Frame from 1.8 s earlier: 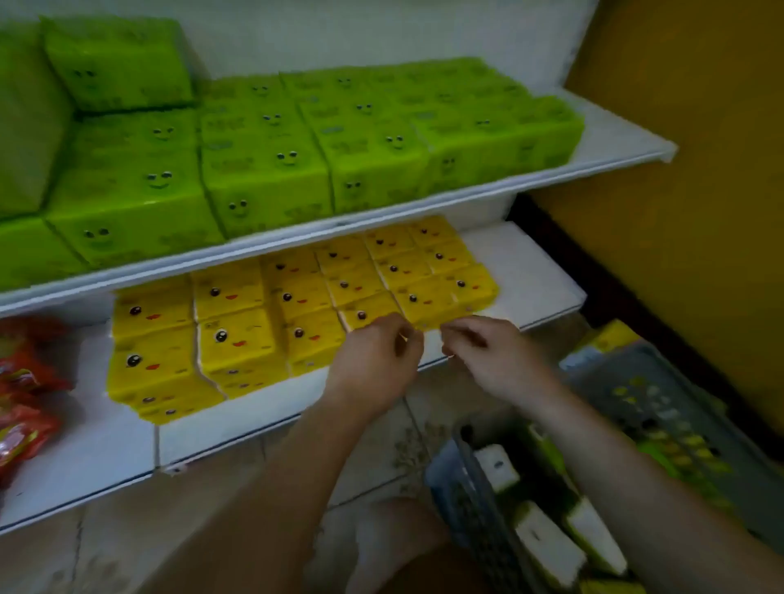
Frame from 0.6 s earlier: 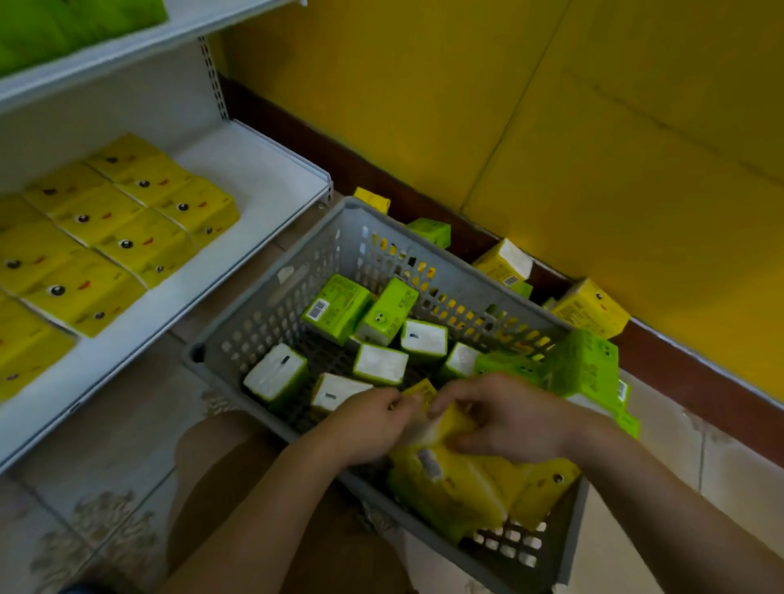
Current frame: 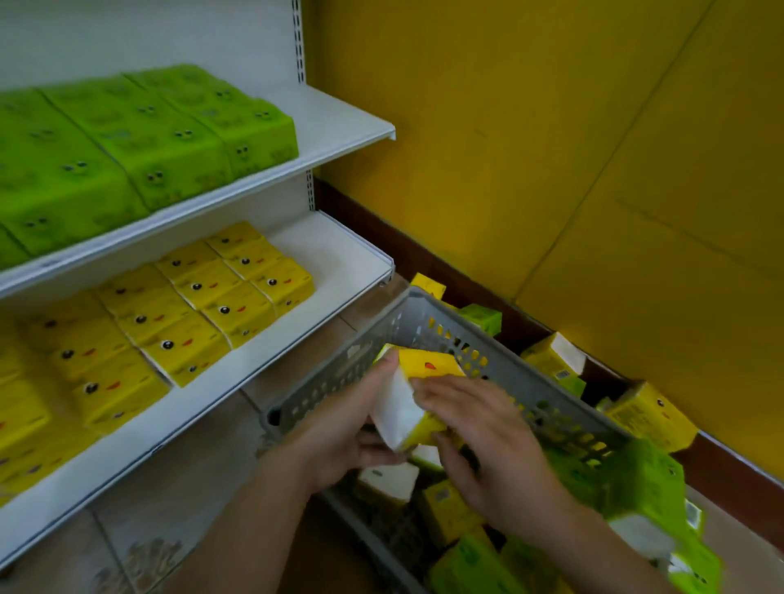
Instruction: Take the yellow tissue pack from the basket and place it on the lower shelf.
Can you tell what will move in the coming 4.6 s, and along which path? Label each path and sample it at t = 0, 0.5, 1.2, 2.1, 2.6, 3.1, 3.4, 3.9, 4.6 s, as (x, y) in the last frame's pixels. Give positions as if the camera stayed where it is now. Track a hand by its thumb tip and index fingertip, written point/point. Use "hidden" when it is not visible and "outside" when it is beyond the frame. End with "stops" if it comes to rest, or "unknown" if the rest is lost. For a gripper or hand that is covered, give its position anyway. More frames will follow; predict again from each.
yellow tissue pack: (416, 394) (364, 357) outside (30, 357) (34, 312) (28, 315) (28, 315) hidden hidden
left hand: (401, 357)/(413, 387) (338, 353)/(340, 346) outside outside (3, 401)/outside (2, 383)/(4, 361) (186, 327)/(197, 306) (475, 417)/(480, 413) (581, 538)/(561, 493)
right hand: (438, 431)/(416, 394) (395, 332)/(404, 312) (49, 272)/(82, 217) (94, 372)/(82, 328) (90, 318)/(71, 301) (117, 316)/(72, 285) (208, 306)/(200, 292) (538, 396)/(532, 381) (606, 514)/(599, 441)

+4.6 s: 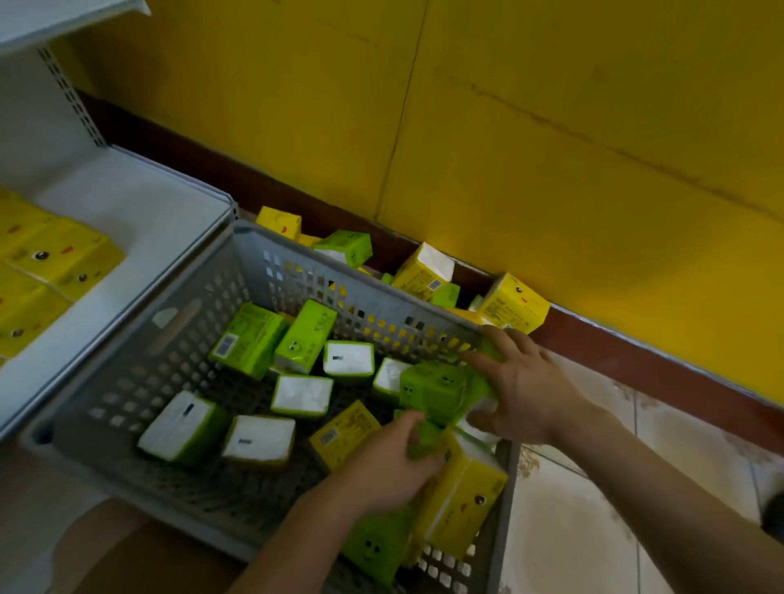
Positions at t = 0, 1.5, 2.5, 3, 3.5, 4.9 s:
yellow tissue pack: (461, 492) (461, 492) (461, 492) (461, 492) (439, 512) outside

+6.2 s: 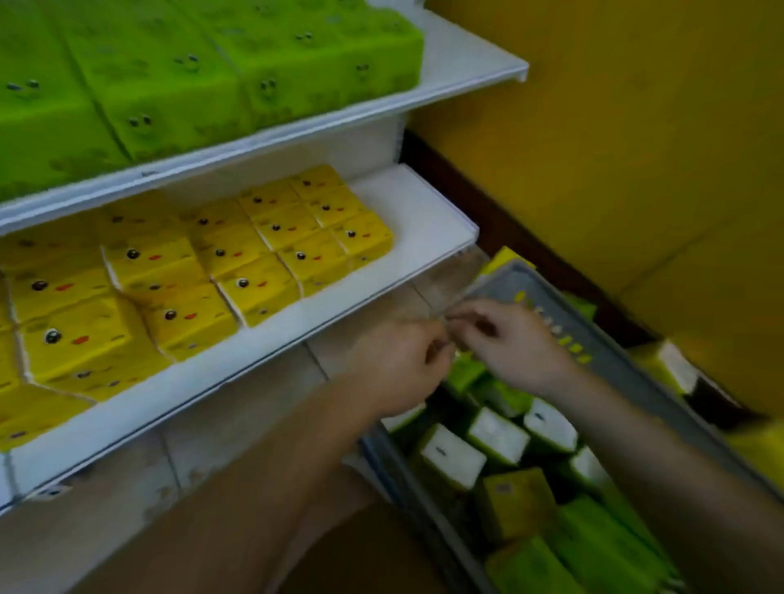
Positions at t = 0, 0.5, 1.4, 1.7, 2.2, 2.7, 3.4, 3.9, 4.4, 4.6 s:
green tissue pack: (594, 539) (542, 497) (487, 320) (335, 203) outside outside stops
green tissue pack: (497, 438) (497, 438) (497, 438) (497, 438) (497, 438) (497, 438) (497, 438) (495, 439) (547, 387) (552, 343)
left hand: (450, 343)/(445, 345) (542, 514)/(540, 518) (461, 316)/(442, 300) (274, 175)/(268, 166) outside outside (489, 386)/(488, 385) (487, 435)/(489, 420) (467, 371)/(463, 379) (473, 287)/(487, 331)
right hand: (453, 328)/(442, 320) (586, 552)/(566, 470) (559, 351)/(581, 290) (340, 267)/(357, 150) outside outside (511, 401)/(508, 378) (513, 473)/(509, 419) (567, 405)/(570, 371) (566, 394)/(589, 312)

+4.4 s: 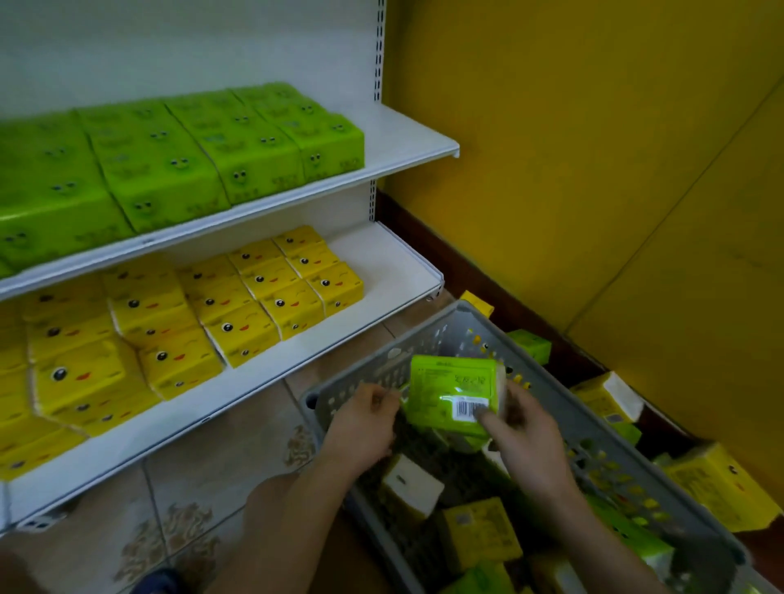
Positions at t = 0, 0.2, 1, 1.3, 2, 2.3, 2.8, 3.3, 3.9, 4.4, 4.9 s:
green tissue pack: (454, 394) (430, 350) (25, 136) outside outside outside stops
green tissue pack: (475, 405) (475, 405) (475, 405) (475, 405) (475, 405) (475, 405) (475, 405) (466, 401) (402, 347) (178, 329) outside
left hand: (395, 386)/(395, 394) (374, 312)/(400, 348) outside outside outside outside/(16, 76) (403, 366)/(402, 370) (400, 406)/(410, 396) (396, 319)/(389, 321) (178, 299)/(178, 295) outside
right hand: (472, 408)/(482, 382) (452, 393)/(466, 327) (56, 242)/(36, 110) outside (20, 102)/outside (116, 64)/(109, 28) (431, 349)/(430, 334) (457, 428)/(463, 405) (427, 362)/(435, 360) (226, 317)/(238, 306) (57, 144)/(81, 109)

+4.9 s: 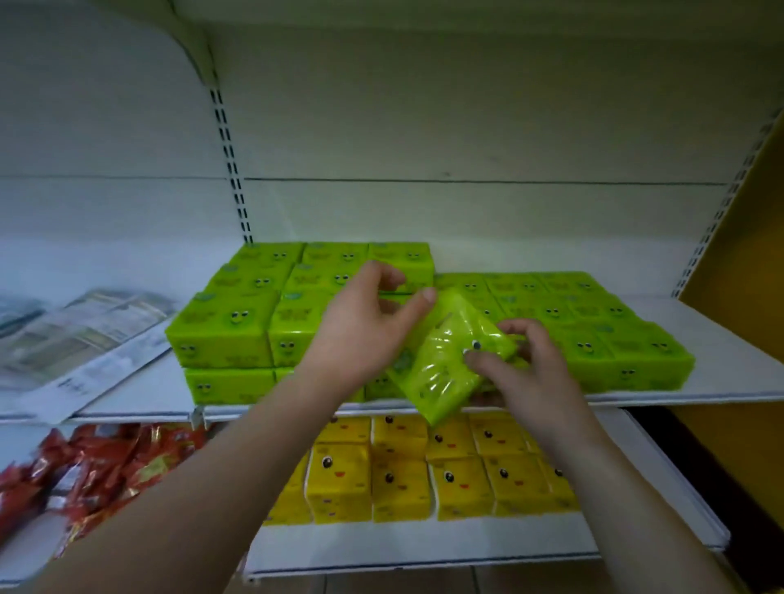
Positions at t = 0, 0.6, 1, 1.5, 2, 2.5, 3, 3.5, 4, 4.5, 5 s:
green tissue pack: (448, 355) (399, 288) (399, 278) stops
green tissue pack: outside outside outside outside outside outside (710, 589) (460, 393) (402, 321) stops
left hand: (431, 289)/(407, 281) (353, 292)/(352, 277) (546, 408)/(536, 411) outside outside outside (660, 566)/(653, 513) (471, 310)/(459, 307) (379, 342)/(375, 317) (530, 418)/(522, 419) outside
right hand: (463, 350)/(486, 328) (425, 269)/(449, 288) (571, 354)/(570, 383) outside outside outside outside/(752, 548) (489, 358)/(504, 333) (439, 310)/(463, 334) (563, 393)/(552, 411) outside

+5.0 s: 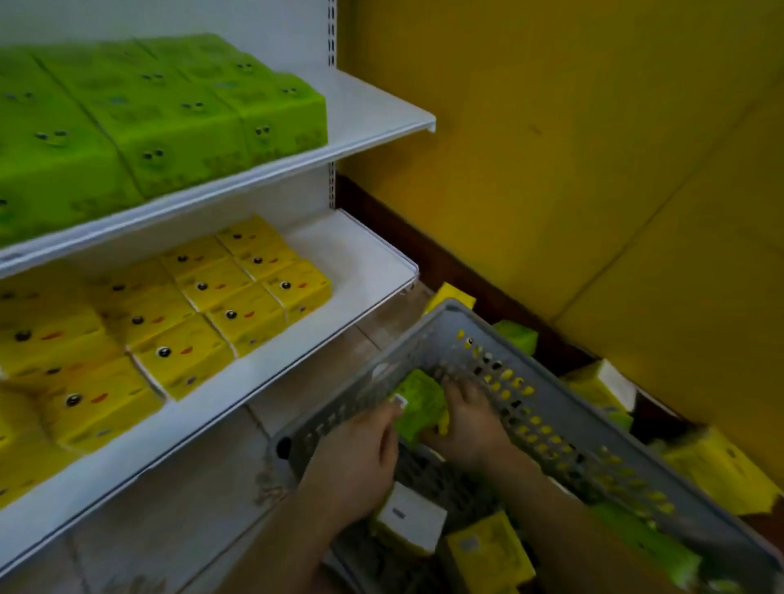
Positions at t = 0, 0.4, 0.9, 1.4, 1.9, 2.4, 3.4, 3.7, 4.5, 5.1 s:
green tissue pack: (418, 404) (410, 412) (400, 383) (235, 353) (113, 392) (31, 18) outside stops
yellow tissue pack: (442, 428) (442, 428) (442, 428) (442, 428) (442, 428) (442, 428) (442, 428) (442, 428) (430, 441) (424, 372)
left hand: (397, 423)/(406, 406) (388, 425)/(392, 401) (392, 377)/(376, 351) (187, 321)/(183, 327) (36, 333)/(45, 349) outside outside (346, 295)/(348, 281) (407, 439)/(415, 420) (394, 363)/(378, 360)
right hand: (419, 429)/(445, 378) (403, 423)/(425, 388) (454, 340)/(418, 379) (245, 340)/(245, 314) (15, 448)/(22, 299) outside outside (379, 248)/(374, 223) (428, 452)/(459, 401) (457, 352)/(467, 364)

